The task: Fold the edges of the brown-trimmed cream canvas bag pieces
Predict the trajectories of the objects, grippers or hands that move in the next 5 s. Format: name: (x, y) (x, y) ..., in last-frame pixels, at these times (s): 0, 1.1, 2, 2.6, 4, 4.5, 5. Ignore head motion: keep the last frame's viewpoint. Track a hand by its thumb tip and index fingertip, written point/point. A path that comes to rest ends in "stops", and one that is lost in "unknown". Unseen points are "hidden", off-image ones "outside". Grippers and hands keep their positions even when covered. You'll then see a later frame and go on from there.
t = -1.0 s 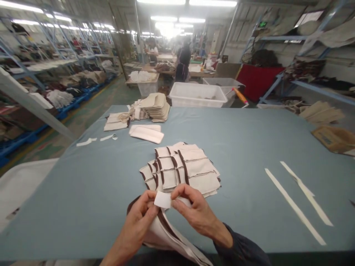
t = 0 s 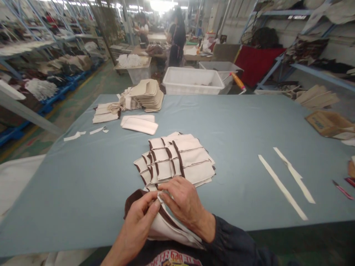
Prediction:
brown-trimmed cream canvas bag piece: (164, 224) (165, 222) (157, 220) (158, 217) (168, 223) (171, 227) (173, 222)
white tape strip: (166, 206) (168, 203) (164, 208) (165, 204) (168, 218) (170, 224) (169, 217)
left hand: (163, 199)/(168, 195) (160, 201)/(163, 188) (153, 200)/(160, 188) (153, 197)/(159, 186) (155, 202)/(164, 183) (153, 200)/(161, 182) (160, 195)/(163, 200)
right hand: (160, 192)/(157, 192) (163, 197)/(170, 204) (162, 203)/(165, 206) (162, 199)/(165, 202) (160, 198)/(161, 201) (161, 198)/(162, 202) (164, 198)/(166, 202)

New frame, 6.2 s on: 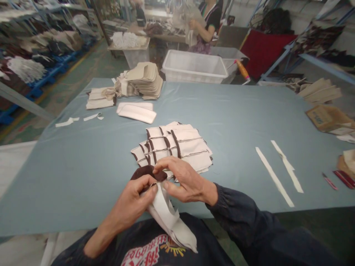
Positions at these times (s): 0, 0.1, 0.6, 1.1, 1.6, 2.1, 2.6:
white tape strip: (165, 206) (165, 208) (163, 205) (161, 206) (162, 210) (159, 215) (161, 228)
left hand: (157, 186)/(155, 195) (155, 185)/(155, 193) (155, 186)/(157, 188) (150, 191)/(157, 195) (156, 186)/(146, 203) (153, 193)/(142, 206) (155, 204)/(146, 216)
right hand: (167, 184)/(155, 175) (158, 190)/(150, 178) (162, 185)/(161, 188) (159, 187)/(161, 190) (165, 192)/(162, 193) (160, 193)/(160, 196) (162, 203)/(162, 207)

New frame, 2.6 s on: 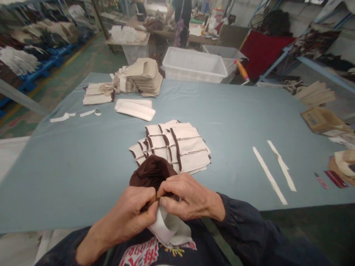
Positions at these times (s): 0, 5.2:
left hand: (155, 201)/(145, 213) (34, 201)/(47, 207)

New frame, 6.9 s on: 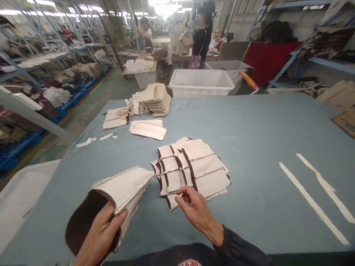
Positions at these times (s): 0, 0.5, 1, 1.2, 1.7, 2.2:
brown-trimmed cream canvas bag piece: (111, 203) (182, 249) (184, 231) (183, 230) (188, 235) (183, 237)
left hand: (129, 209)/(122, 220) outside (171, 249)/(181, 229) (175, 222)/(176, 228) (176, 226)/(176, 235) (178, 222)/(172, 233)
right hand: (178, 197)/(178, 196) (182, 226)/(180, 223) (188, 218)/(190, 223) (179, 217)/(181, 219) (178, 222)/(182, 220) (173, 221)/(180, 224)

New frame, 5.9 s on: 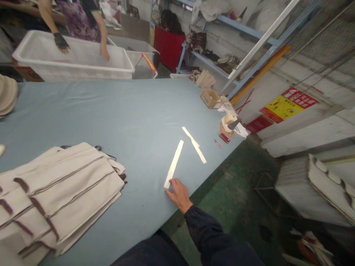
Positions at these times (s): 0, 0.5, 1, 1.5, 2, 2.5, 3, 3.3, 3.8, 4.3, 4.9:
long white tape strip: (174, 164) (174, 163) (169, 172) (172, 170) (172, 171) (169, 173) (155, 197) (159, 195) (158, 194) (148, 201) (146, 204)
right hand: (169, 188)/(170, 182) (169, 187)/(168, 189) (157, 211)/(157, 212) (159, 201)/(161, 196) (166, 197)/(166, 198) (163, 202)/(162, 204) (159, 227)/(158, 229) (159, 230)/(161, 230) (151, 220)/(155, 219) (140, 223)/(144, 221) (152, 204)/(152, 207)

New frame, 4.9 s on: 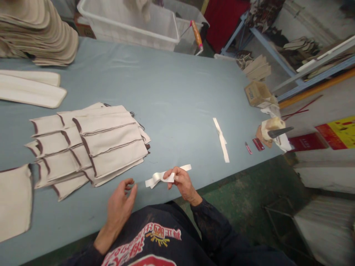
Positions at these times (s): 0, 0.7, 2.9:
long white tape strip: (169, 175) (173, 173) (181, 142)
left hand: (140, 185)/(137, 182) (165, 176)/(168, 184) unknown
right hand: (173, 178)/(172, 180) (174, 174)/(175, 176) (192, 150)/(194, 148)

